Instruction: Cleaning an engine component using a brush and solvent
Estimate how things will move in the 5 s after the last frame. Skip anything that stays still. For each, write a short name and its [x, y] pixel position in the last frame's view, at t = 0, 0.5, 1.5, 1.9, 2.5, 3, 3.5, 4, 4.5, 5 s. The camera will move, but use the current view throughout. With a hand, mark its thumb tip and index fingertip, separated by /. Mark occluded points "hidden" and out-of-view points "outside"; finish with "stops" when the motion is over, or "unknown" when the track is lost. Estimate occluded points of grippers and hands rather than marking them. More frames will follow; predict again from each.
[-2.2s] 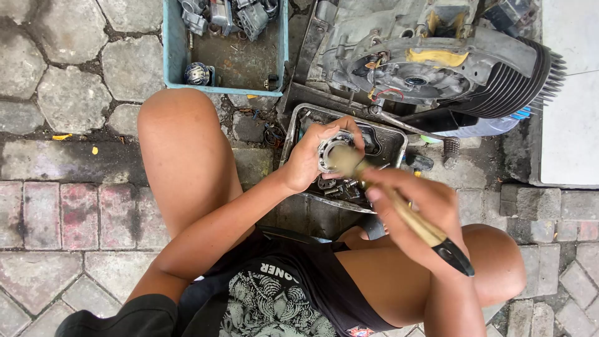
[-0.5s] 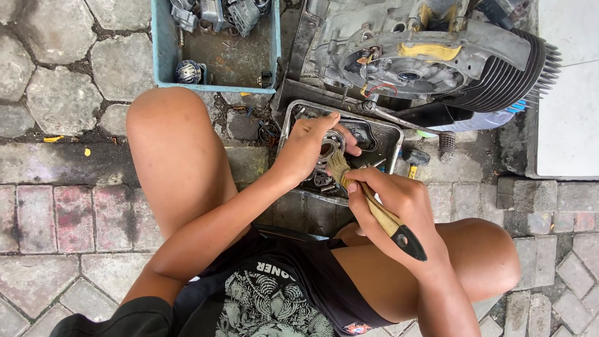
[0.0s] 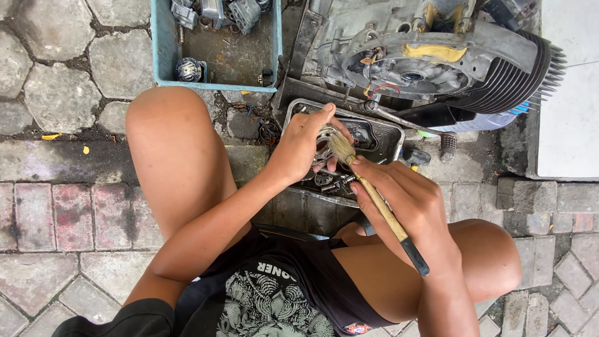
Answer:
steel ball bearing: [325, 146] [324, 149] [332, 147] [328, 151] [326, 152] [324, 149] [324, 146] [329, 151] [327, 154] [326, 174]
paintbrush with black-tipped wooden handle: [382, 205] [377, 208] [390, 205] [400, 206] [386, 217] [376, 218] [369, 220] [368, 212] [381, 219] [405, 210]
left hand: [331, 106]/[352, 138] [334, 112]/[352, 144] [333, 111]/[353, 148] [326, 110]/[352, 152] [317, 108]/[348, 152] [304, 104]/[347, 141] [303, 105]/[346, 137] [311, 110]/[354, 141] [320, 113]/[347, 153] [334, 127]/[360, 158]
right hand: [359, 181]/[350, 168] [355, 185]/[343, 170] [367, 177]/[355, 178] [363, 181]/[366, 171] [347, 187]/[356, 183] [339, 190]/[343, 192] [325, 195]/[336, 194] [332, 186]/[334, 174] [331, 194]/[341, 177] [363, 180]/[370, 166]

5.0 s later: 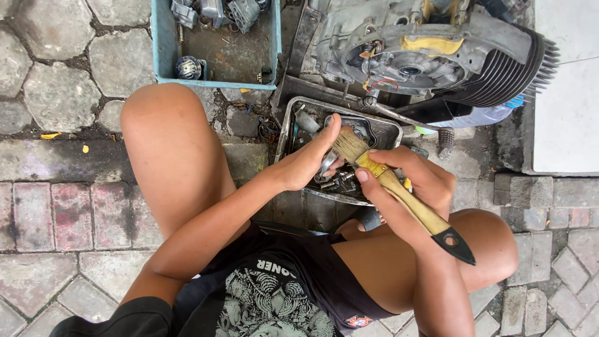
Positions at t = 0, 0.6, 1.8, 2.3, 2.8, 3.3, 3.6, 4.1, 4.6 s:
steel ball bearing: [327, 166] [334, 169] [330, 140] [338, 138] [338, 133] [329, 138] [327, 139] [326, 140] [321, 137]
paintbrush with black-tipped wooden handle: [405, 198] [430, 188] [420, 179] [379, 172] [364, 181] [377, 184] [375, 185] [383, 179] [371, 185]
left hand: [335, 119]/[360, 150] [349, 142]/[365, 136] [342, 112]/[341, 123] [328, 105]/[356, 109] [325, 102]/[353, 110] [319, 98]/[359, 116] [318, 99]/[360, 120] [311, 101]/[352, 121] [309, 93]/[349, 117]
right hand: [364, 170]/[370, 155] [372, 162]/[376, 186] [374, 152]/[375, 163] [357, 148]/[361, 138] [333, 164]/[333, 152] [340, 165]/[337, 150] [338, 168]/[342, 151] [355, 157]/[361, 138] [344, 163]/[349, 142]

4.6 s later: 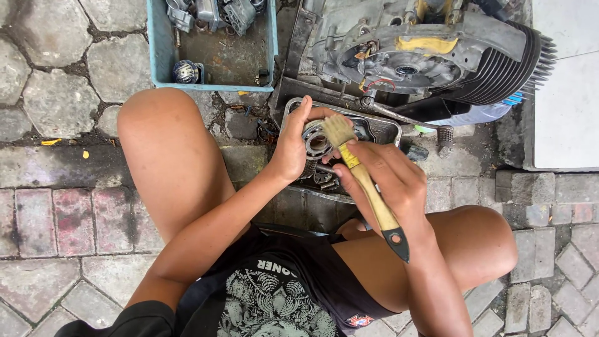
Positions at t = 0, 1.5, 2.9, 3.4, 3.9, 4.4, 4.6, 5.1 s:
steel ball bearing: [317, 139] [314, 135] [330, 147] [328, 148] [325, 150] stops
paintbrush with black-tipped wooden handle: [367, 187] [346, 200] [363, 195] [362, 202] [374, 190] [358, 198] [375, 180] [368, 194]
left hand: [304, 96]/[344, 119] [293, 95]/[336, 121] [306, 105]/[353, 125] [310, 104]/[358, 133] [315, 107]/[353, 136] [313, 106]/[352, 139] [323, 110]/[345, 149] [317, 108]/[349, 139]
right hand: [340, 165]/[343, 144] [315, 177]/[319, 172] [330, 173]/[325, 158] [328, 185]/[323, 174] [344, 176]/[344, 171] [320, 182]/[318, 171] [347, 157]/[348, 144] [338, 183]/[335, 177]

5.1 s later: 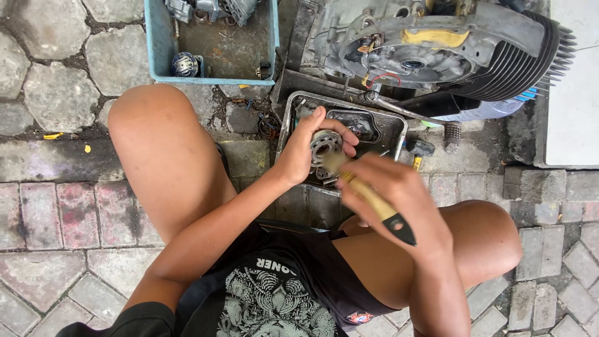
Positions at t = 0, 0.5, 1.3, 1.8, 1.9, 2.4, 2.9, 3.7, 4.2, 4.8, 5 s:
steel ball bearing: [325, 148] [322, 139] [323, 145] [323, 145] [319, 139] [319, 145] [324, 132] [321, 149] [323, 156] [312, 180] [321, 166]
paintbrush with black-tipped wooden handle: [371, 198] [354, 206] [374, 196] [373, 179] [369, 187] [371, 185] [378, 190] [397, 190] [402, 195] [412, 193] [409, 195]
left hand: [319, 104]/[353, 137] [307, 103]/[353, 136] [315, 110]/[354, 123] [313, 99]/[343, 125] [314, 101]/[335, 122] [316, 100]/[330, 118] [329, 100]/[355, 106] [345, 121]/[343, 138] [338, 129]/[334, 144] [345, 124]/[338, 166] [346, 115]/[335, 163]
right hand: [339, 186]/[336, 180] [319, 188]/[313, 174] [336, 174]/[332, 162] [336, 162]/[336, 149] [330, 174]/[326, 169] [326, 166]/[325, 175] [341, 162]/[345, 169] [355, 158]/[350, 155] [350, 172]/[345, 179] [359, 172]/[353, 178] [355, 182]/[344, 188]

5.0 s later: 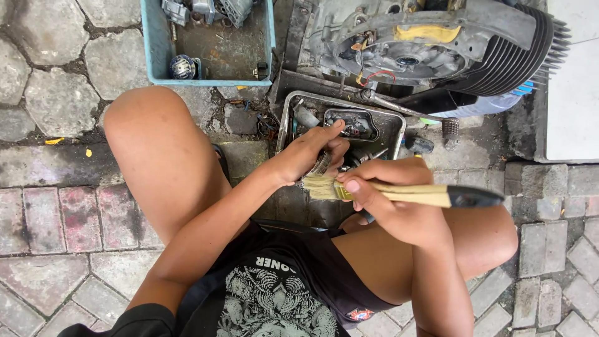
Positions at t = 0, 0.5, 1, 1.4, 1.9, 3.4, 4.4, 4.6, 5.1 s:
steel ball bearing: [318, 167] [312, 148] [311, 129] [327, 125] [333, 114] [323, 134] [324, 135] [323, 135] [319, 135]
paintbrush with black-tipped wooden handle: [404, 193] [374, 193] [369, 186] [372, 183] [357, 184] [368, 180] [364, 186] stops
left hand: [342, 116]/[332, 163] [319, 107]/[328, 139] [299, 93]/[307, 113] [315, 97]/[338, 96] [307, 95]/[339, 85] [321, 101]/[340, 114] [308, 101]/[344, 114] [307, 101]/[341, 114] [302, 103]/[333, 116]
right hand: [351, 181]/[340, 187] [339, 160]/[333, 153] [331, 160]/[329, 154] [337, 153]/[337, 146] [328, 160]/[321, 145] [339, 154]/[334, 139] [332, 164]/[318, 157] [327, 163]/[316, 156] [331, 161]/[321, 155]

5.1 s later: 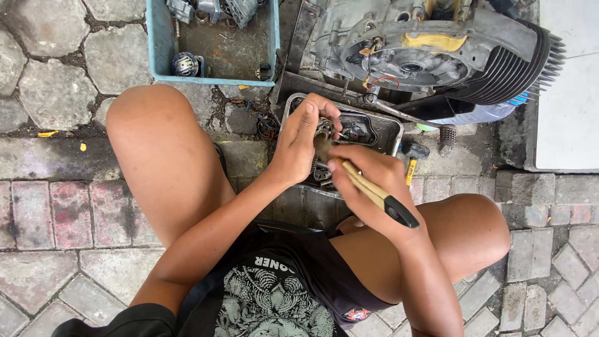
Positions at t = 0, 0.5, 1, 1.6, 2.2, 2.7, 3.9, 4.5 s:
steel ball bearing: [323, 134] [320, 139] [319, 147] [317, 147] [314, 137] [316, 138] [315, 147] [321, 150]
paintbrush with black-tipped wooden handle: [366, 185] [368, 188] [354, 197] [370, 196] [353, 201] [356, 202] [381, 211] [387, 205]
left hand: [308, 102]/[337, 116] [300, 107]/[334, 120] [303, 100]/[344, 126] [305, 99]/[341, 140] [309, 103]/[337, 134] [306, 121]/[335, 137] [302, 109]/[340, 137] [320, 117]/[347, 135]
right hand: [336, 160]/[326, 153] [340, 160]/[330, 153] [327, 175]/[330, 162] [330, 171]/[341, 175] [312, 179]/[322, 175] [317, 175]/[327, 176] [342, 182]/[337, 174] [353, 170]/[351, 164]

